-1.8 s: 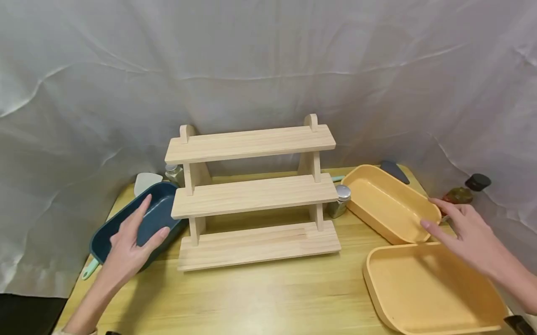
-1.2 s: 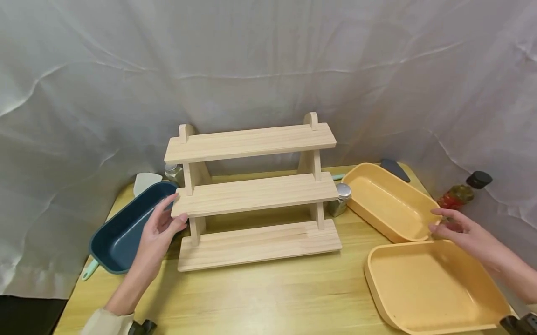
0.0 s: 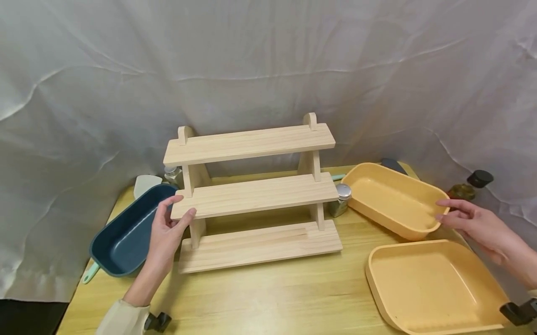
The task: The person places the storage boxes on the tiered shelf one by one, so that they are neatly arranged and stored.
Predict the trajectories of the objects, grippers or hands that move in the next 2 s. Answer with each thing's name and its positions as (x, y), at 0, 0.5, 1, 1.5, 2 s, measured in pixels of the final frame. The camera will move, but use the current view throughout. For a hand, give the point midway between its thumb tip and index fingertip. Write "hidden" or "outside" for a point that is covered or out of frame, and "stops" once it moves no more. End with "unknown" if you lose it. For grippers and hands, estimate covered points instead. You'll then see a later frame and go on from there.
yellow plastic storage box: (394, 200) (397, 199) (405, 191) (428, 160) (405, 133)
right hand: (436, 211) (445, 202) (456, 191) (493, 166) (472, 137)

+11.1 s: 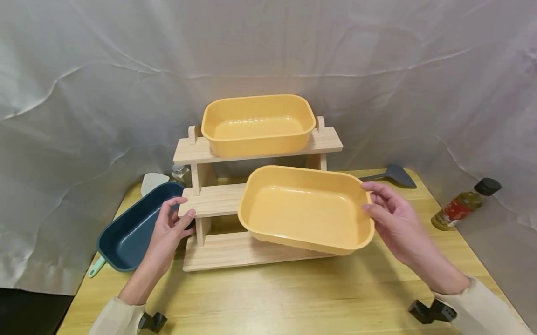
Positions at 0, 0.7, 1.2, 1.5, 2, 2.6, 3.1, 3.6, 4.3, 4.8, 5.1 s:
yellow plastic storage box: (306, 210) (267, 192) (263, 190) (263, 189) (263, 185) (259, 183) stops
right hand: (361, 197) (319, 179) (315, 176) (315, 187) (315, 181) (310, 172) (310, 169) (310, 170) (321, 167) (341, 176) (346, 185)

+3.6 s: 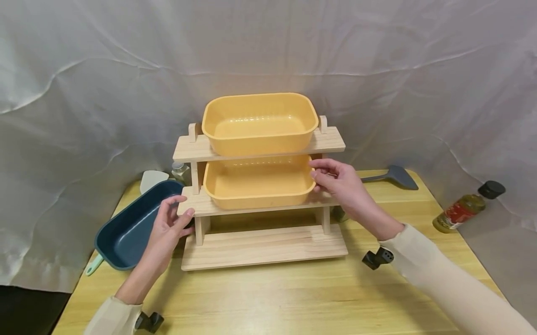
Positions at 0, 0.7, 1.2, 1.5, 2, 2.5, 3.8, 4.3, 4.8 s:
left hand: (192, 203) (191, 203) (191, 203) (191, 203) (191, 203) (164, 202) (97, 243) (112, 249) (107, 252)
right hand: (312, 170) (323, 167) (343, 177) (348, 186) (341, 191) stops

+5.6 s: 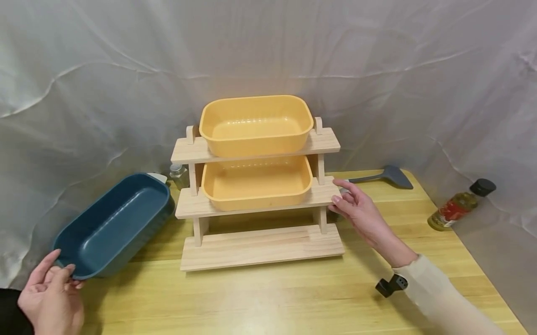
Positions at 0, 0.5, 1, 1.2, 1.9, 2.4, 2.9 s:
dark blue plastic storage box: (114, 226) (106, 232) (123, 252) (134, 260) (200, 263) (243, 258) (269, 253)
left hand: (70, 255) (49, 257) (67, 260) (78, 263) (150, 261) (194, 255) (219, 248)

